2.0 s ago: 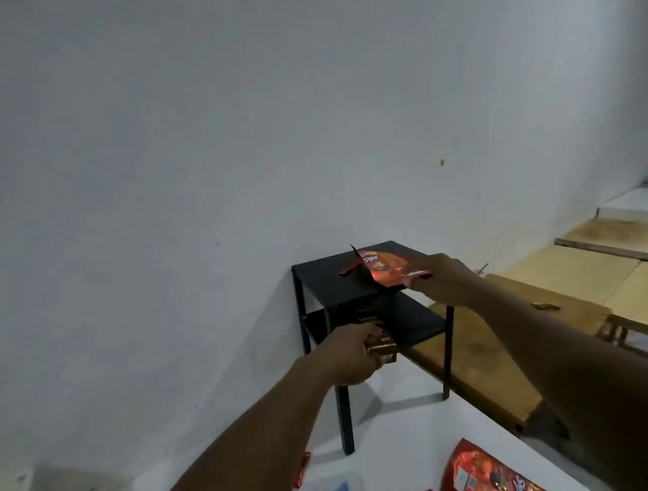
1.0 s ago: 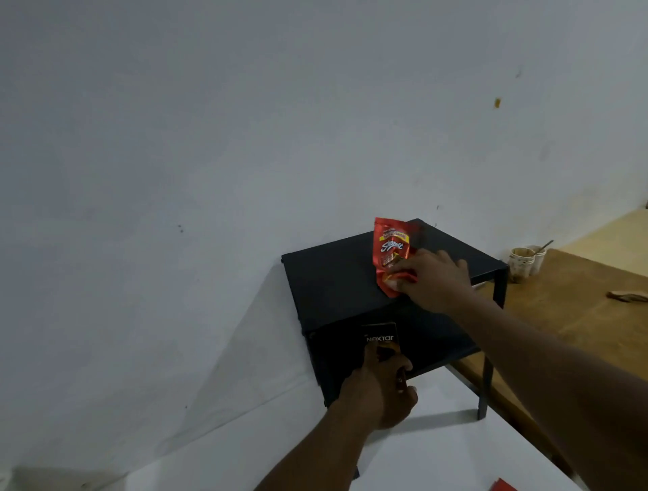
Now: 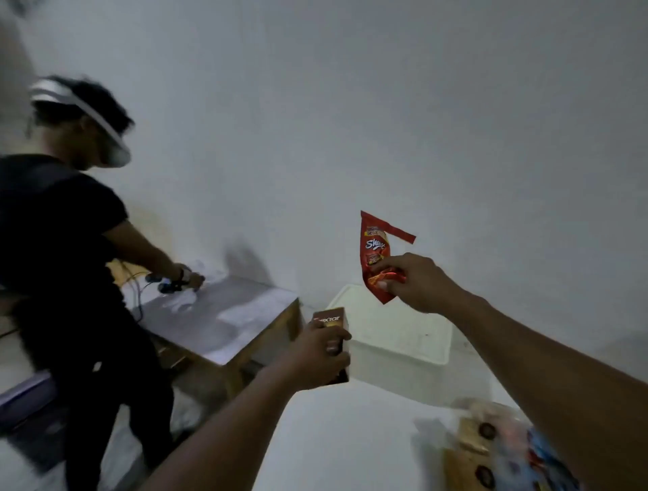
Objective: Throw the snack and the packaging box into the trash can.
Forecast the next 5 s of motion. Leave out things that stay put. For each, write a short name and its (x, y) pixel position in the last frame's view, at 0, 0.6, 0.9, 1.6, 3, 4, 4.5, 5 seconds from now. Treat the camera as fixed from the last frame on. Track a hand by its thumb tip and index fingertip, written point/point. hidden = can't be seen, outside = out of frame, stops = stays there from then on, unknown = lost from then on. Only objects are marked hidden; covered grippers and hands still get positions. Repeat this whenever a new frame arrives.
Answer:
torn red snack pouch: (377, 255) outside outside outside stops
brown Nextar box: (332, 339) outside outside outside hidden hidden hidden outside
red Astor box: hidden hidden hidden hidden outside outside (511, 408) outside
wide shiny red snack bag: hidden hidden hidden hidden outside outside (610, 441) outside
left hand: (348, 354)/(351, 337) outside outside outside outside outside (565, 485)/(549, 441) outside
right hand: (379, 287)/(372, 274) outside outside outside outside outside outside/(623, 455) outside

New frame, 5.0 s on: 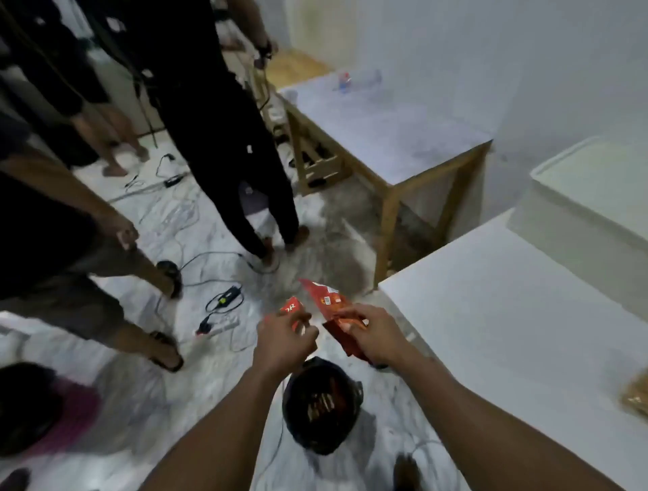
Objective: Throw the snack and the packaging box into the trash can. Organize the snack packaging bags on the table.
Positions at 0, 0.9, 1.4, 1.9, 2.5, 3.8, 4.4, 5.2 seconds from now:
red Astor box: (293, 310) (308, 398) (301, 370) hidden hidden hidden hidden hidden
wide shiny red snack bag: (336, 316) (324, 400) (312, 371) (316, 380) hidden hidden hidden hidden
left hand: (314, 331)/(316, 324) (301, 383)/(307, 388) (300, 348)/(300, 345) (383, 259)/(384, 249) outside outside outside outside
right hand: (349, 328)/(337, 319) (322, 388)/(320, 392) (314, 354)/(313, 353) (407, 269)/(405, 265) outside outside outside outside

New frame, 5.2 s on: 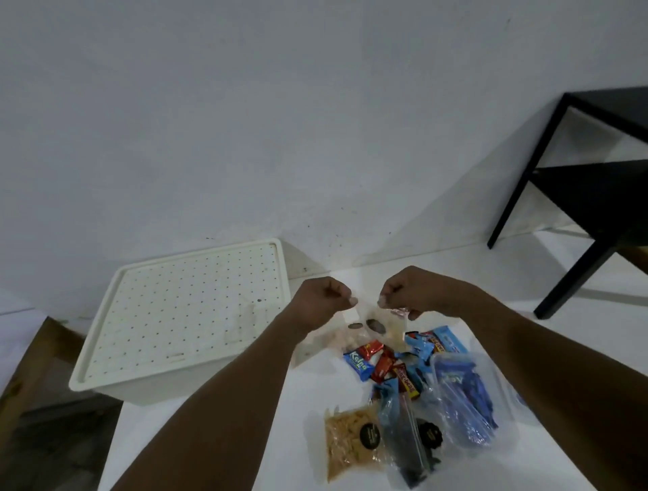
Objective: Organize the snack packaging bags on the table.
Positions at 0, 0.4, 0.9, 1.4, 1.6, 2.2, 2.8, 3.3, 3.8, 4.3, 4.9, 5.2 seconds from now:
clear bag of yellow nuts: (383, 324) (369, 309) (352, 298) (357, 300) (345, 300) (342, 298) (339, 303) (341, 311) (361, 313) (347, 310) (359, 296) (369, 281)
left hand: (356, 303)/(347, 299) (352, 263)/(351, 270) (341, 251)/(339, 255) (328, 253)/(333, 261) (324, 249)/(331, 263) (317, 244)/(327, 255) (332, 247)/(335, 253) (338, 253)/(340, 264) (343, 272)/(349, 285) (337, 267)/(349, 283) (330, 276)/(334, 271) (357, 298)/(371, 295)
right hand: (383, 304)/(383, 308) (392, 269)/(391, 279) (379, 248)/(374, 253) (375, 244)/(364, 258) (359, 242)/(355, 261) (344, 241)/(343, 248) (351, 244)/(346, 256) (356, 248)/(349, 258) (351, 254)/(351, 261) (353, 261)/(343, 252) (369, 249)/(354, 236) (390, 238)/(380, 228)

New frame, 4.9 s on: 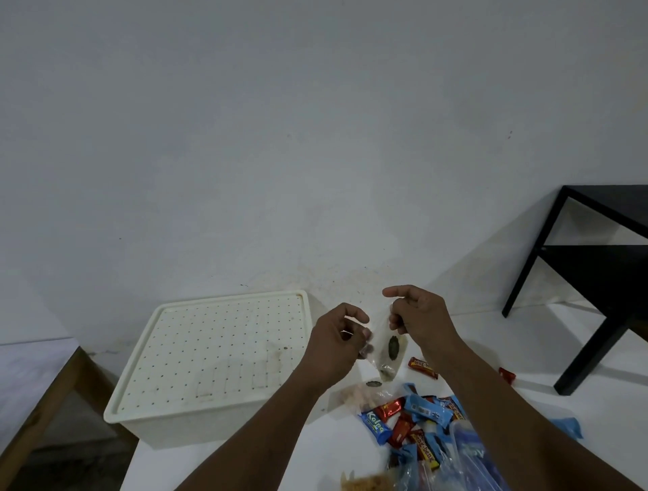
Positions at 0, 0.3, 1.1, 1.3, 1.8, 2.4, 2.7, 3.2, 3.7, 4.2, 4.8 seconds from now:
clear bag of yellow nuts: (389, 349) (397, 336) (403, 315) (386, 316) (382, 319) stops
clear bag of pink snacks: (364, 394) (364, 394) (364, 394) (364, 394) (382, 383) (384, 341) (384, 302) (370, 311) (354, 310) (360, 314) (351, 319)
left hand: (363, 329)/(367, 324) (386, 351)/(399, 350) (379, 310)/(394, 299) (370, 310)/(376, 304) (383, 375)/(368, 362) (374, 314)/(366, 318) (376, 260)/(370, 267) (354, 265)/(354, 277) (337, 260)/(343, 269) (326, 265)/(330, 274) (337, 261)/(340, 272)
right hand: (397, 307)/(384, 294) (415, 299)/(406, 289) (410, 301)/(404, 298) (393, 307)/(386, 302) (392, 371)/(408, 383) (393, 326)/(394, 323) (407, 266)/(404, 273) (390, 263)/(398, 279) (365, 255)/(363, 267) (373, 252)/(371, 271) (361, 258)/(353, 274)

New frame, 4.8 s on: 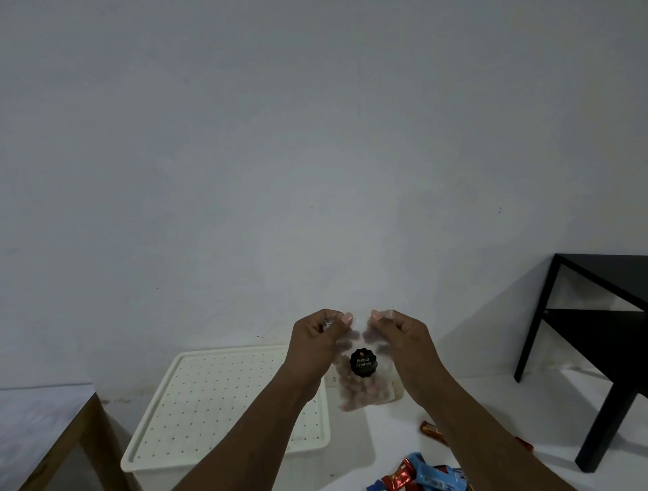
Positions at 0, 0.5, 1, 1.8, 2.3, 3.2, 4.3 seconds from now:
clear bag of pink snacks: (363, 370) (370, 382) (378, 390) (393, 380) (437, 373) (435, 357) (425, 384)
left hand: (352, 316)/(354, 326) (360, 332)/(361, 345) (365, 330)/(368, 353) (376, 362)/(375, 358) (409, 390)/(416, 380) (408, 392)/(401, 384) outside
right hand: (372, 314)/(365, 328) (377, 317)/(373, 339) (381, 323)/(374, 349) (404, 342)/(393, 334) (438, 352)/(444, 348) (433, 383)/(428, 379) outside

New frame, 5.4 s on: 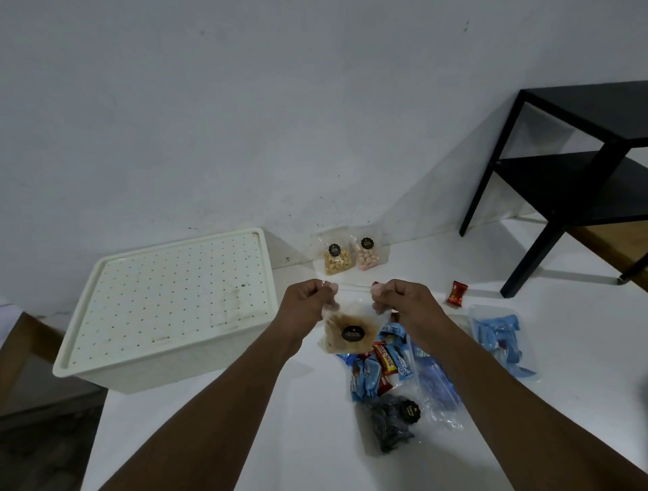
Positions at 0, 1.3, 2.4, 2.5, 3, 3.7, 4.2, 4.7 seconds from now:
clear bag of golden chips: (351, 331) (365, 339) (375, 307) (370, 298) (373, 311) (344, 263) stops
left hand: (336, 286)/(338, 297) (359, 294)/(357, 308) (358, 319)/(359, 314) (362, 314)/(361, 311) (351, 296)/(365, 287) (325, 259)/(332, 249) (361, 301)/(363, 294) (414, 397)/(415, 376)
right hand: (375, 292)/(375, 302) (382, 287)/(377, 299) (389, 279)/(378, 260) (393, 278)/(382, 259) (393, 273)/(398, 264) (355, 252)/(348, 250) (388, 287)/(383, 287) (445, 396)/(455, 399)

